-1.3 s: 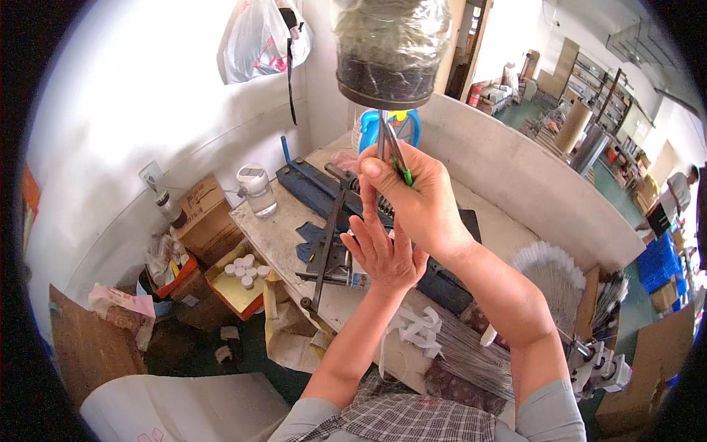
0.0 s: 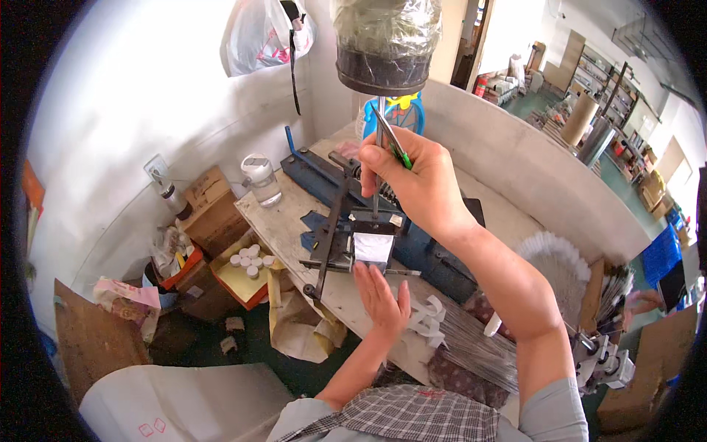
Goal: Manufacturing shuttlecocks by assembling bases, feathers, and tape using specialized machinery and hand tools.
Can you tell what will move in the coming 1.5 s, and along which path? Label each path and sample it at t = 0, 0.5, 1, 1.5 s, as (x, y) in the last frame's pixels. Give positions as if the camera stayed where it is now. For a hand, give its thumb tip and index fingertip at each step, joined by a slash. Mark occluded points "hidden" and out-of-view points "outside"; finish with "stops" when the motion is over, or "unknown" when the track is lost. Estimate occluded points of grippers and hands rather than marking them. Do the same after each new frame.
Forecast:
green-handled thread snips: (393, 139) (389, 133) (472, 197) (444, 321)
metal press rod with plastic-wrapped weight: (382, 73) (380, 66) (346, 60) (346, 60)
left hand: (403, 283)/(372, 267) (397, 277)/(366, 260) (417, 225)/(392, 198) (410, 257)/(392, 229)
right hand: (363, 146)/(366, 161) (361, 145)/(361, 159) (448, 203)/(435, 217) (434, 325)/(443, 306)

